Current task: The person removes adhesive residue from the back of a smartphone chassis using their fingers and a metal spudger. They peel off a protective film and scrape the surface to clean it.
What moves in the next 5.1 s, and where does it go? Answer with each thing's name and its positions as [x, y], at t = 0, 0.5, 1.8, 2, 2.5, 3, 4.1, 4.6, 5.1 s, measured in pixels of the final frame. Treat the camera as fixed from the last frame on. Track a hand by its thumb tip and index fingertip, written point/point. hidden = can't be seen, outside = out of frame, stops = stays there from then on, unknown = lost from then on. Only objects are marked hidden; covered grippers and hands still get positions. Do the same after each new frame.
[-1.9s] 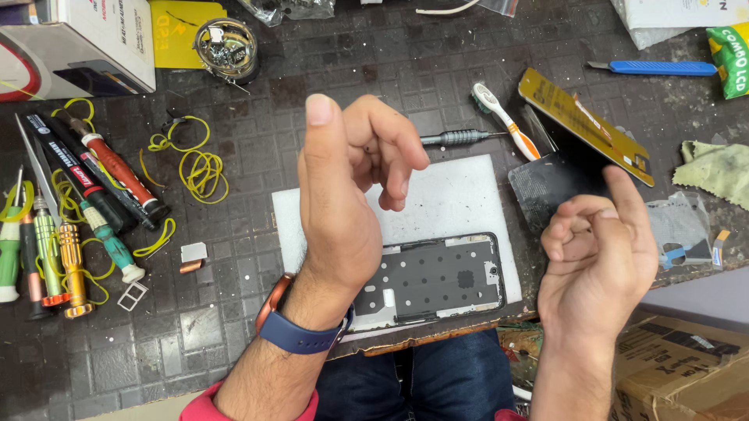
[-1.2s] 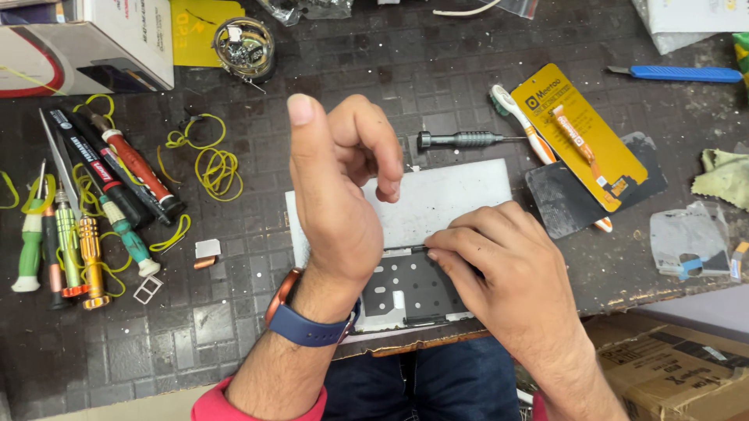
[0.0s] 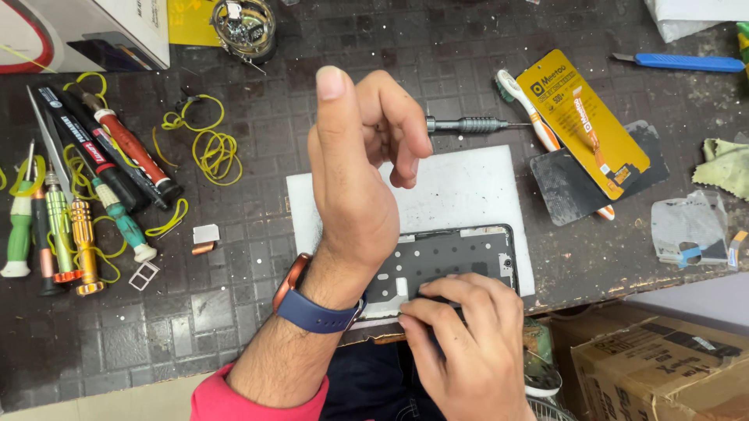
black smartphone chassis: [435, 269] [440, 282] [471, 291] [475, 293] [454, 293] [481, 300] [523, 214] [516, 216] [515, 215]
white foam pad: [410, 226] [410, 226] [409, 230] [408, 231] [416, 248] [423, 254] [408, 284] stops
left hand: [315, 77]/[411, 155] [402, 83]/[430, 144] [499, 270]/[490, 200] [502, 261]/[488, 204] [469, 163]/[453, 150] [484, 159]/[460, 163] [516, 256]/[501, 243] [514, 258]/[498, 243] [510, 256]/[486, 249]
right hand: [404, 317]/[410, 304] [461, 348]/[454, 353] [532, 353]/[537, 362] [453, 368]/[465, 343] [431, 360]/[455, 337] [498, 355]/[487, 316] [522, 316]/[558, 280] [469, 308]/[478, 310] [495, 319]/[497, 317]

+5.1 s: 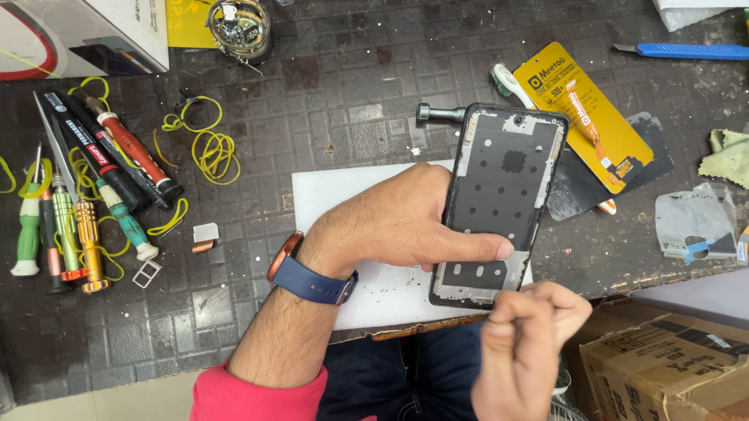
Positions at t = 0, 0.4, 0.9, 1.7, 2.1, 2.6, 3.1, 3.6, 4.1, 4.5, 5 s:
black smartphone chassis: [500, 208] [500, 209] [500, 210] [499, 205] [501, 202] [502, 197] [571, 324] [469, 274] [470, 279] [471, 281] [461, 279]
left hand: [503, 251]/[481, 244] [506, 251]/[485, 246] [503, 253]/[486, 245] [507, 243]/[488, 244] [510, 244]/[500, 232] [511, 261]/[508, 241] [409, 228]/[537, 266] [478, 261]/[481, 258] [474, 268]/[491, 263] [496, 264]/[495, 262] [500, 231]/[482, 218]
right hand: [492, 315]/[494, 312] [505, 322]/[515, 315] [468, 308]/[486, 310] [466, 285]/[474, 278] [579, 355]/[528, 342] [527, 297]/[579, 271] [700, 236]/[633, 219] [596, 186]/[571, 159] [512, 247]/[525, 234] [511, 233]/[520, 233] [503, 234]/[513, 237]

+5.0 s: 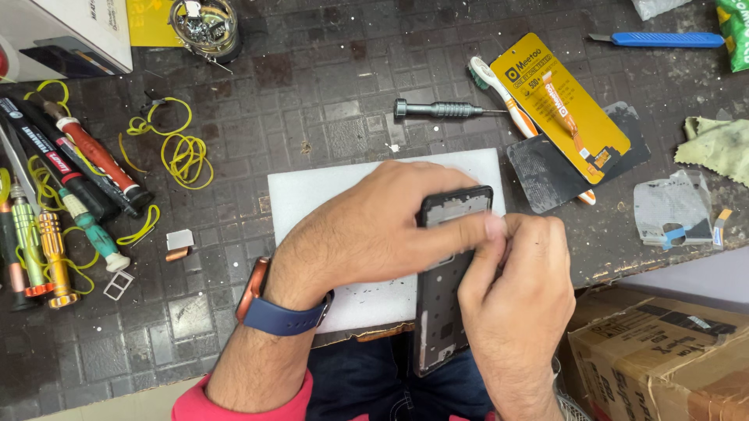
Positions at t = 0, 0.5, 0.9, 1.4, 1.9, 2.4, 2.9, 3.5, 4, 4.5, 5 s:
left hand: [489, 230]/[469, 215] [455, 202]/[455, 183] [453, 201]/[450, 179] [452, 200]/[445, 177] [449, 200]/[439, 179] [451, 196]/[443, 180] [453, 197]/[444, 178] [451, 199]/[440, 181] [453, 196]/[443, 176] [456, 198]/[449, 179] [456, 194]/[459, 183]
right hand: [490, 230]/[501, 233] [492, 230]/[495, 231] [512, 219]/[508, 221] [474, 219]/[484, 218] [464, 220]/[483, 224] [495, 241]/[498, 239] [541, 267]/[520, 282] [476, 248]/[491, 250] [502, 219]/[496, 229] [503, 229]/[494, 241] [505, 238]/[493, 247]

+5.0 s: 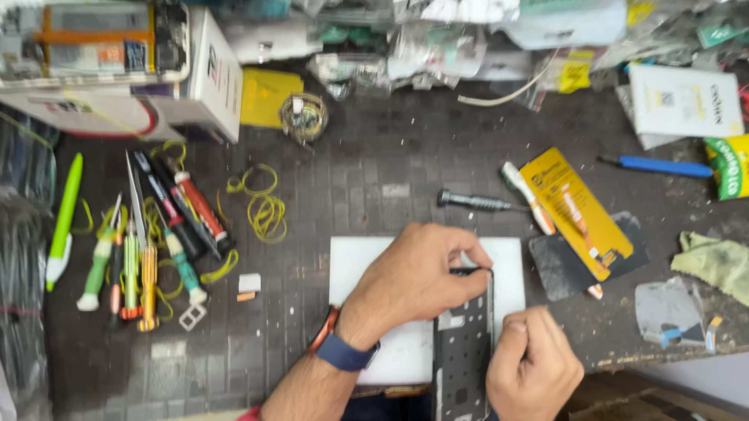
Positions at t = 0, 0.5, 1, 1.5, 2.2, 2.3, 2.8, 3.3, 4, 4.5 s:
black smartphone chassis: [462, 349] [459, 333] [450, 334] [451, 343] [454, 351] [455, 350] [511, 347] [545, 315] [508, 293] [491, 323]
left hand: [482, 279]/[484, 268] [479, 286]/[475, 266] [476, 286]/[469, 267] [479, 303]/[465, 270] [479, 314]/[471, 269] [480, 298]/[467, 273] [469, 276]/[472, 268] [482, 350]/[490, 297] [500, 313]/[486, 303] [461, 372]/[455, 256]
right hand: [520, 321]/[509, 328] [517, 323]/[519, 329] [496, 328]/[496, 332] [497, 327]/[497, 330] [468, 389]/[499, 362] [459, 389]/[463, 379] [497, 383]/[491, 377] [545, 373]/[542, 359] [535, 322]/[528, 293] [523, 316]/[517, 299]

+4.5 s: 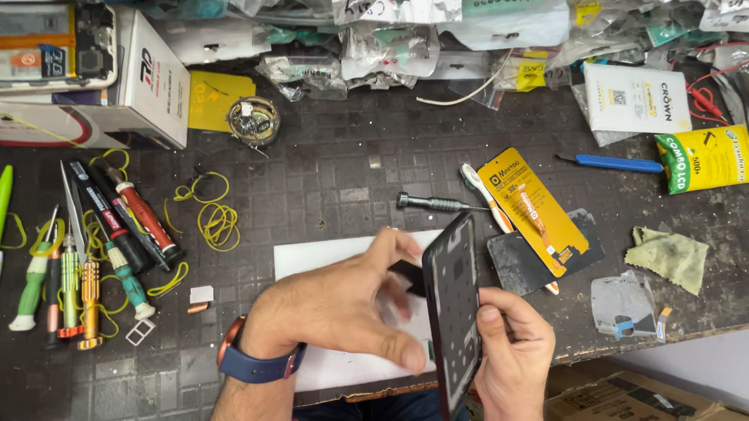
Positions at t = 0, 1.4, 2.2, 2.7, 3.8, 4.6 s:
black smartphone chassis: [454, 316] [404, 305] [406, 305] [405, 305] [403, 310] [402, 311]
left hand: [415, 369]/[416, 252] [420, 331]/[423, 293] [431, 336]/[425, 292] [428, 335]/[423, 292] [407, 333]/[415, 307] [410, 339]/[421, 312]
right hand: [484, 308]/[479, 291] [437, 324]/[444, 318] [446, 328]/[453, 323] [438, 325]/[445, 318] [452, 346]/[458, 341] [440, 331]/[448, 329]

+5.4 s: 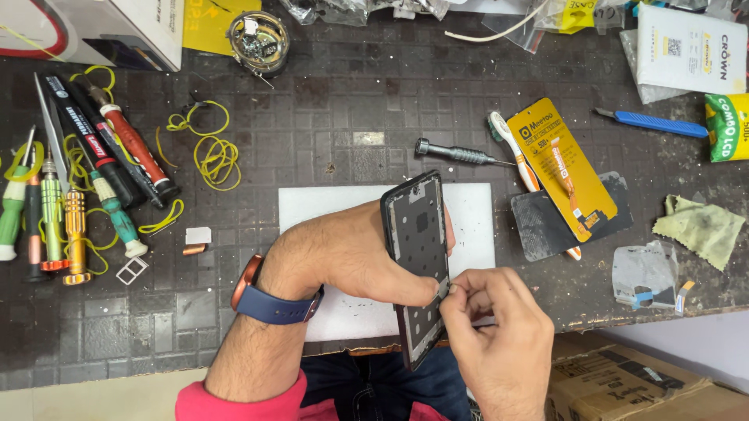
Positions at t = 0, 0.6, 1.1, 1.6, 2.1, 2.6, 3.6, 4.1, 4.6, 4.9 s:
black smartphone chassis: [418, 267] [421, 267] [424, 265] [424, 266] [430, 263] [428, 238] [454, 243] [505, 239] [505, 240] [506, 234]
left hand: [427, 295]/[438, 265] [443, 305]/[442, 255] [446, 321]/[445, 257] [450, 315]/[442, 264] [463, 298]/[429, 274] [472, 252]/[460, 244] [466, 327]/[456, 217] [465, 288]/[481, 215] [463, 284]/[481, 203] [464, 316]/[487, 199]
right hand: [455, 291]/[462, 287] [457, 292]/[465, 285] [446, 299]/[465, 288] [450, 297]/[466, 284] [475, 291]/[481, 290] [520, 319]/[503, 326] [454, 314]/[488, 269] [495, 305]/[508, 265] [495, 305]/[507, 268] [487, 299]/[514, 273]

